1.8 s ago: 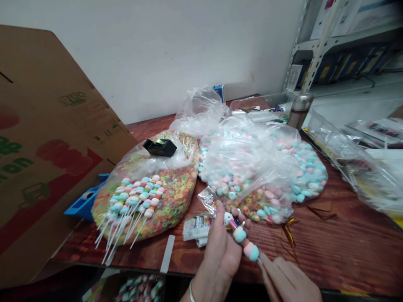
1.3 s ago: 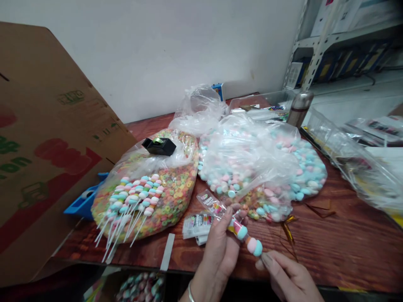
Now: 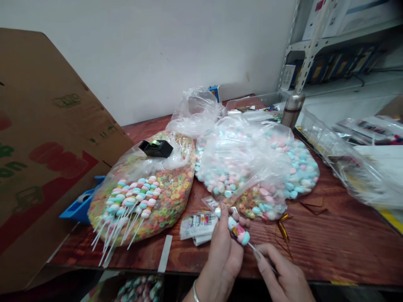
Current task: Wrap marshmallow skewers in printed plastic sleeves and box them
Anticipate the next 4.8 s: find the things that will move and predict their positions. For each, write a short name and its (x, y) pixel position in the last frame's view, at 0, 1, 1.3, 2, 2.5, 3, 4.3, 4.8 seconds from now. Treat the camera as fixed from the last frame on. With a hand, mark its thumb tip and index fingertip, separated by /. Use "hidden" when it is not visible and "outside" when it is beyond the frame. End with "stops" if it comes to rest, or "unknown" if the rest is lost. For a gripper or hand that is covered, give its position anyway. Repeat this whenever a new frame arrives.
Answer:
pastel marshmallow skewer: (234, 225) (225, 224) (225, 219) (229, 216) (233, 207) (234, 208) (228, 213) (233, 213)
printed clear plastic sleeve: (224, 216) (222, 220) (223, 217) (227, 213) (233, 206) (234, 208) (228, 213) (233, 213)
left hand: (228, 204)/(233, 212) (221, 203)/(225, 209) (222, 205)/(228, 205) (227, 209)/(234, 208) (236, 232)/(241, 226) (241, 236)/(247, 236) (245, 230)/(248, 239) (245, 230)/(245, 226)
right hand: (257, 258)/(253, 261) (253, 262)/(244, 255) (249, 244)/(245, 265) (248, 241)/(249, 255) (251, 237)/(247, 246) (253, 235)/(249, 247) (256, 234)/(254, 248) (254, 239)/(249, 248)

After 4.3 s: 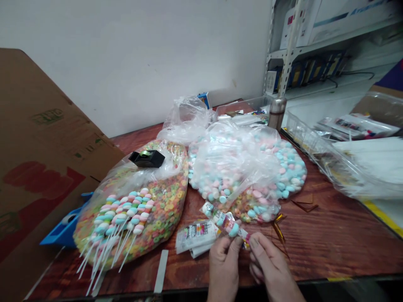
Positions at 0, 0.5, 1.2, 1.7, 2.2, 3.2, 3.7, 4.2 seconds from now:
pastel marshmallow skewer: (223, 221) (228, 221) (218, 216) (233, 211) (250, 211) (248, 206) (243, 204) (265, 260)
printed clear plastic sleeve: (223, 221) (228, 221) (218, 216) (233, 211) (250, 211) (248, 206) (243, 204) (265, 260)
gold twist tie: hidden hidden (278, 231) (274, 220) (238, 222) (243, 224) (238, 223) hidden
left hand: (241, 237)/(245, 246) (241, 238)/(241, 233) (227, 230)/(228, 229) (219, 225)/(227, 219) (230, 229)/(235, 218) (240, 229)/(242, 219) (235, 226)/(241, 223) (242, 238)/(251, 234)
right hand: (251, 240)/(252, 255) (251, 246)/(246, 256) (279, 243)/(278, 249) (280, 233)/(277, 239) (241, 229)/(241, 238) (248, 226)/(246, 234) (244, 233)/(239, 226) (248, 239)/(250, 245)

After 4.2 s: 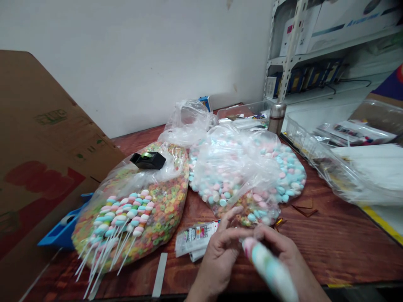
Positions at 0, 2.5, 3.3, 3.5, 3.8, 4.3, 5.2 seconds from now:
printed clear plastic sleeve: (200, 235) (200, 235) (204, 233) (205, 233) (207, 233) (206, 231) (210, 234)
left hand: (243, 242)/(253, 238) (165, 278)/(168, 264) (210, 242)/(210, 222) (211, 242)/(211, 222) (212, 241)/(212, 222) (207, 240)/(207, 222) (208, 234)/(211, 221)
right hand: (249, 243)/(251, 249) (238, 260)/(230, 255) (221, 228)/(221, 231) (222, 225)/(220, 231) (227, 224)/(224, 224) (226, 225)/(221, 228) (240, 223)/(233, 213)

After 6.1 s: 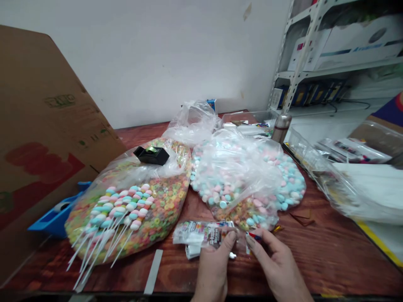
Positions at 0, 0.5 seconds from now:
printed clear plastic sleeve: (220, 237) (211, 239)
left hand: (235, 232)/(232, 227) (214, 230)/(217, 243)
right hand: (247, 240)/(243, 240) (265, 254)/(254, 236)

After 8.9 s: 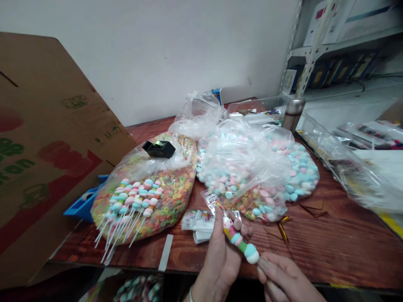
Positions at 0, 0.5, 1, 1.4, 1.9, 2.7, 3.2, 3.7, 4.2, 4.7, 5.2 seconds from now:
printed clear plastic sleeve: (220, 215) (219, 212) (228, 219) (223, 219) (229, 217) (230, 212) (224, 217) (225, 220) (226, 219) (221, 214) (224, 207)
pastel marshmallow skewer: (238, 239) (238, 235) (240, 232) (233, 230) (236, 226) (239, 224) (235, 232) (236, 233) (237, 231) (232, 225) (230, 211)
left hand: (222, 207)/(233, 217) (223, 205)/(226, 202) (233, 208)/(237, 215) (222, 206)/(228, 214) (229, 210)/(238, 213) (234, 211)/(232, 206) (229, 204)/(230, 211) (228, 203)/(232, 215) (235, 211)/(239, 223) (230, 207)/(234, 213) (233, 204)/(240, 211)
right hand: (259, 256)/(260, 283) (257, 252)/(251, 269) (255, 259)/(249, 258) (257, 264)/(258, 281) (257, 251)/(252, 271) (262, 250)/(254, 266) (260, 258)/(252, 276) (259, 270)/(252, 255) (253, 256)/(252, 266) (256, 262)/(250, 258) (253, 236)/(247, 251)

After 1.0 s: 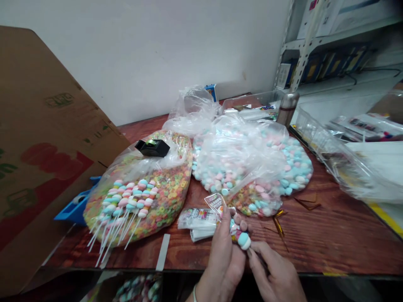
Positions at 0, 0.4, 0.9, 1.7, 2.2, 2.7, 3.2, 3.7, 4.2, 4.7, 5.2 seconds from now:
printed clear plastic sleeve: (224, 216) (218, 217) (224, 215) (226, 210) (220, 215) (221, 218) (222, 217) (216, 212) (219, 205) (217, 201) (225, 198)
pastel marshmallow skewer: (236, 229) (229, 228) (232, 223) (234, 222) (231, 229) (232, 230) (233, 228) (228, 222) (225, 209) (220, 204) (226, 199)
left hand: (228, 206)/(232, 212) (217, 204)/(224, 212) (224, 208)/(234, 210) (229, 209)/(227, 204) (224, 202)/(226, 209) (223, 201)/(227, 212) (230, 209)/(235, 220) (225, 205)/(229, 210) (228, 201)/(235, 209) (220, 187)/(219, 189) (230, 192)/(237, 200)
right hand: (251, 255)/(245, 254) (253, 259)/(254, 276) (252, 247)/(248, 267) (257, 246)/(250, 262) (255, 253)/(248, 272) (255, 265)/(248, 251) (249, 252)/(248, 262) (252, 258)/(246, 254) (248, 233)/(243, 247) (249, 224)/(244, 243) (246, 220)/(238, 228)

